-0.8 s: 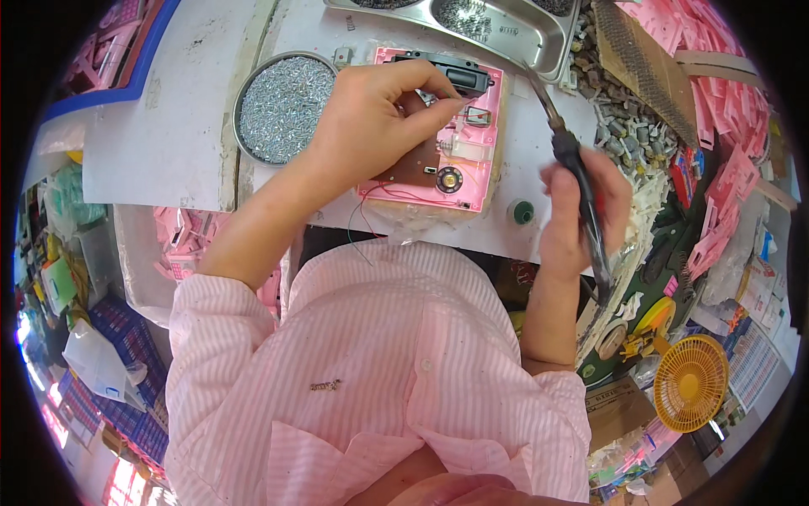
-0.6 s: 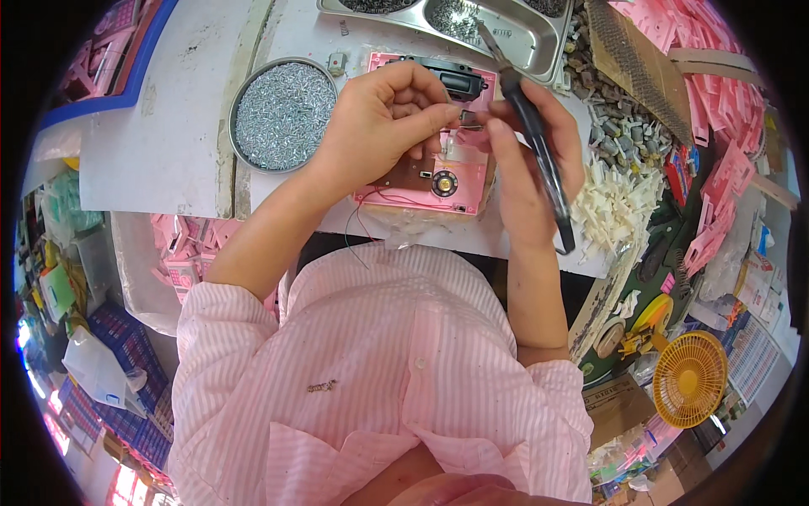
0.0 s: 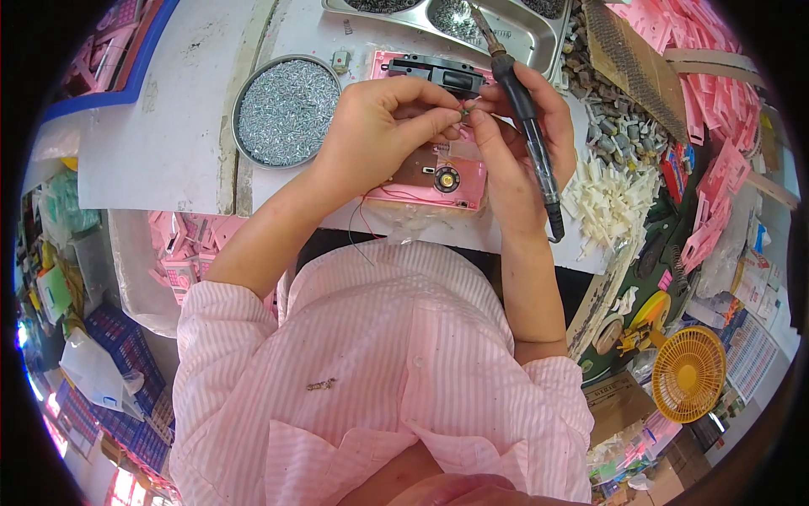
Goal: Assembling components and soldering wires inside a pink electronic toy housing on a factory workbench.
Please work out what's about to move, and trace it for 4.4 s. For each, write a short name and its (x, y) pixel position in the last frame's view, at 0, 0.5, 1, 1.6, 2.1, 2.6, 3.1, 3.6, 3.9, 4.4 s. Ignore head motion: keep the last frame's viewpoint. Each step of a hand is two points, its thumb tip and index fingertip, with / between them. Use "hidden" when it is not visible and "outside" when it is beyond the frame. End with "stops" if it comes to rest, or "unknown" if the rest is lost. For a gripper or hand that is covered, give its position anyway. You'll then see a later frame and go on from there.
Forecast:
black-handled soldering iron: (522, 104) (530, 98) (537, 168) (519, 164) (519, 165) (519, 160) (523, 164) (555, 183) (580, 187) (584, 200)
thin lead wire: (464, 111) (459, 100) (444, 99) (445, 92) (446, 94) (445, 94) (445, 96) (445, 97) (451, 103) hidden
left hand: (450, 118)/(451, 110) (448, 105)/(437, 100) (428, 102)/(418, 97) (430, 98)/(414, 96) stops
right hand: (476, 115)/(512, 70) (485, 107)/(527, 63) (522, 174)/(544, 147) (499, 165)/(515, 142) (504, 172)/(511, 149) (497, 156)/(506, 131) (500, 165)/(510, 140) (539, 185)/(557, 165) (565, 193)/(584, 174) (573, 205)/(592, 186)

